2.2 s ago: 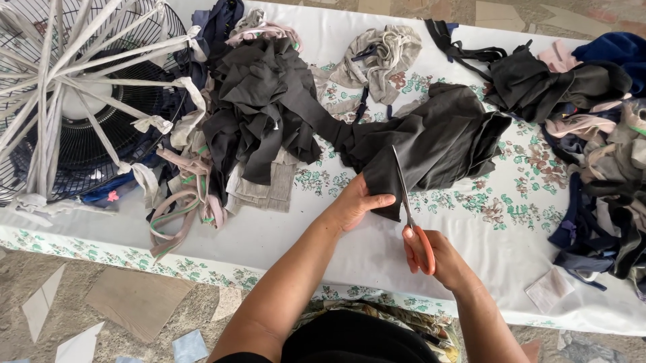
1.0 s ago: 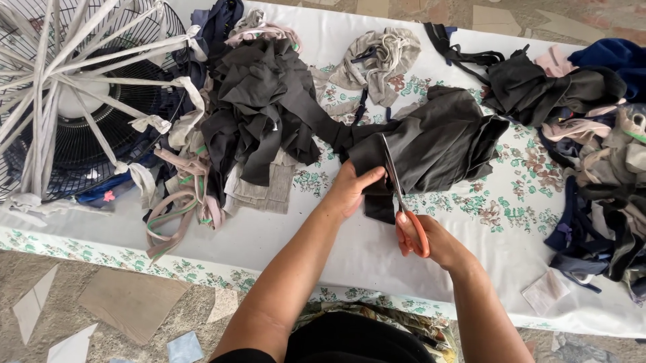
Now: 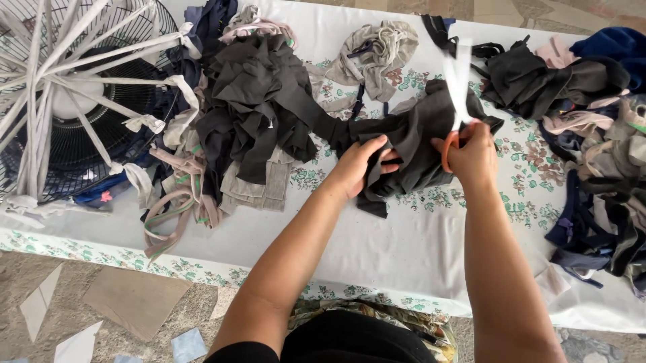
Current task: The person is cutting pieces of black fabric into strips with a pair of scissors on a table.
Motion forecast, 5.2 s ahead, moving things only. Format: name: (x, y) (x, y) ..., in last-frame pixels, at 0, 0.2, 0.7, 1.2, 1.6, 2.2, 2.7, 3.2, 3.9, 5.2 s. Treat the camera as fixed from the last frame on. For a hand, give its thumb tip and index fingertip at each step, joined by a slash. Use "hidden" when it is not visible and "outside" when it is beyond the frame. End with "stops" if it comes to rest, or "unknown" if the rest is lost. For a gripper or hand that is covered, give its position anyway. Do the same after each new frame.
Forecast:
orange-handled scissors: (458, 117) (503, 55) (524, 121) (433, 217) (417, 214) (417, 205) (418, 218) (406, 198) (401, 188) (401, 189)
large piece of black fabric: (419, 144) (426, 91) (411, 115) (416, 118) (415, 119) (416, 118) (409, 121) stops
left hand: (381, 132)/(391, 137) (382, 64)/(394, 66) (370, 154)/(378, 156) (373, 153)/(379, 154) (364, 166)/(355, 136) (364, 159)/(370, 151) (357, 152)/(368, 149) (373, 165)/(366, 146) (378, 169)/(369, 143) (376, 168)/(374, 147)
right hand: (437, 133)/(469, 131) (470, 85)/(486, 74) (493, 130)/(505, 141) (438, 226)/(432, 245) (420, 223)/(422, 254) (416, 211)/(429, 245) (421, 230)/(432, 258) (409, 208)/(413, 237) (402, 197)/(408, 223) (403, 198)/(414, 226)

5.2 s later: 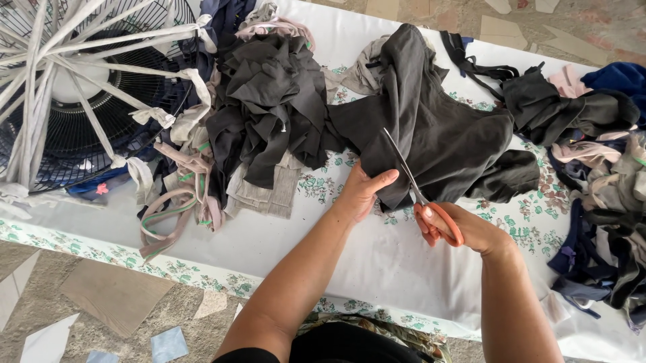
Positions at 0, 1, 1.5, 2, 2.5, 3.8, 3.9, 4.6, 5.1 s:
orange-handled scissors: (420, 197) (426, 197) (423, 201) (422, 200) (423, 205) (533, 166) (570, 178) (421, 231) (421, 218)
large piece of black fabric: (434, 127) (432, 129) (432, 130) (434, 132) (437, 132) (482, 136) (458, 146) (453, 151) (459, 152)
left hand: (395, 173)/(394, 151) (399, 174)/(396, 161) (380, 158)/(378, 147) (382, 162)/(378, 137) (360, 168)/(354, 167) (386, 161)/(389, 151) (391, 164)/(394, 159) (368, 151)/(385, 152) (384, 155)/(404, 165)
right hand: (423, 206)/(428, 235) (425, 203)/(441, 233) (424, 211)/(435, 239) (421, 208)/(433, 236) (423, 215)/(442, 241) (550, 127)/(545, 122) (551, 157)/(539, 155) (423, 246)/(416, 267) (421, 228)/(421, 253)

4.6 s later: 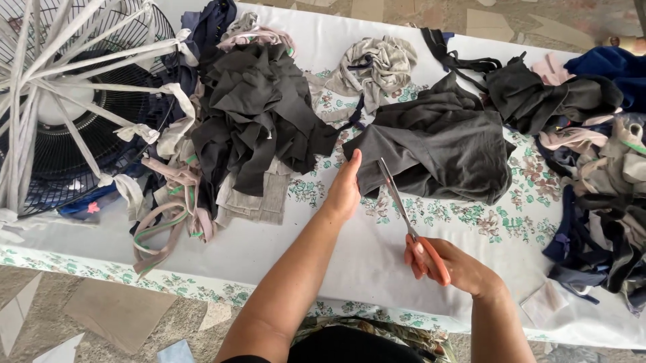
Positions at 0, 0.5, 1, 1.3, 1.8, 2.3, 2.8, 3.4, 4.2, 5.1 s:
orange-handled scissors: (411, 229) (410, 216) (414, 228) (417, 226) (418, 224) (418, 223) (406, 225) (405, 223) (411, 229) (413, 216)
left hand: (354, 151)/(372, 152) (369, 156)/(391, 164) (366, 153)/(385, 158) (378, 160)/(394, 161) (382, 165)/(401, 164) (389, 170)/(405, 166) (352, 147)/(362, 145) (353, 147)/(380, 155) (353, 153)/(368, 150) (366, 155)/(393, 164)
right hand: (412, 244)/(408, 265) (410, 227)/(413, 251) (414, 243)/(416, 263) (420, 242)/(420, 264) (418, 238)/(420, 261) (417, 237)/(414, 255) (403, 240)/(415, 263) (405, 237)/(403, 257) (413, 242)/(418, 268) (413, 229)/(409, 249)

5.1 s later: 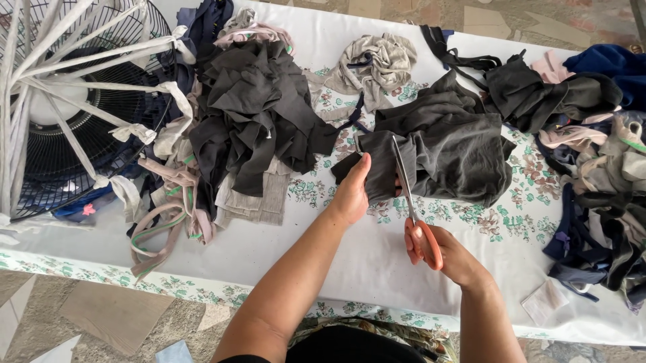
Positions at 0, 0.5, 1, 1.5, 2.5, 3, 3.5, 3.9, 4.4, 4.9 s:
orange-handled scissors: (413, 214) (415, 235) (517, 152) (569, 121) (416, 225) (412, 219) (415, 224) (415, 221) (415, 219) (425, 251)
left hand: (365, 153)/(392, 161) (373, 154)/(387, 155) (417, 213)/(399, 227) (373, 159)/(390, 165) (384, 163)/(395, 163) (393, 169)/(399, 165) (398, 179)/(401, 163) (401, 183)/(402, 157) (405, 194)/(407, 164) (384, 158)/(395, 168)
right hand: (413, 227)/(408, 247) (420, 253)/(422, 271) (466, 175)/(492, 180) (509, 140)/(527, 143) (417, 237)/(409, 266) (408, 228)/(407, 259) (412, 237)/(407, 264) (412, 232)/(413, 263) (410, 229)/(410, 260) (430, 264)/(434, 284)

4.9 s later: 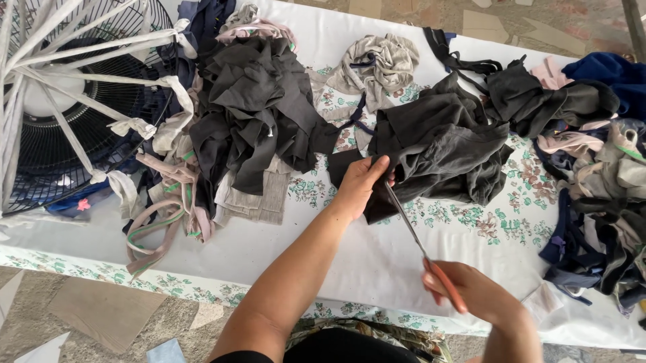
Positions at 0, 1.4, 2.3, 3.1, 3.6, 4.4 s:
orange-handled scissors: (424, 253) (469, 211) (430, 238) (422, 233) (420, 226) (418, 223)
left hand: (385, 160)/(396, 171) (381, 159)/(395, 160) (384, 167)/(378, 139) (387, 184)/(383, 148) (390, 191)/(390, 150) (396, 204)/(398, 156)
right hand: (429, 267)/(432, 286) (467, 240)/(460, 235) (440, 268)/(430, 279) (430, 263)/(419, 270) (427, 261)/(414, 261) (416, 244)/(413, 260)

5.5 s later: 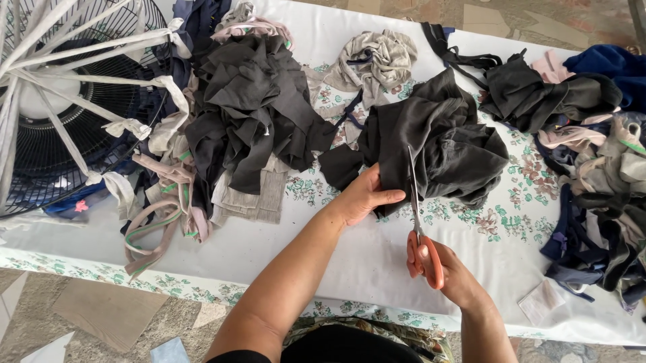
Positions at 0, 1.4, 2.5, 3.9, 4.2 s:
orange-handled scissors: (417, 226) (412, 226) (418, 217) (503, 190) (510, 142)
large piece of black fabric: (434, 143) (432, 144) (434, 144) (431, 144) (439, 161)
left hand: (403, 196)/(409, 172) (405, 199)/(410, 153) (408, 196)/(417, 162) (418, 134)/(414, 150) (421, 233)/(409, 239)
right hand: (419, 242)/(410, 264) (409, 243)/(403, 267) (417, 228)/(403, 252) (480, 216)/(470, 219) (468, 160)/(504, 161)

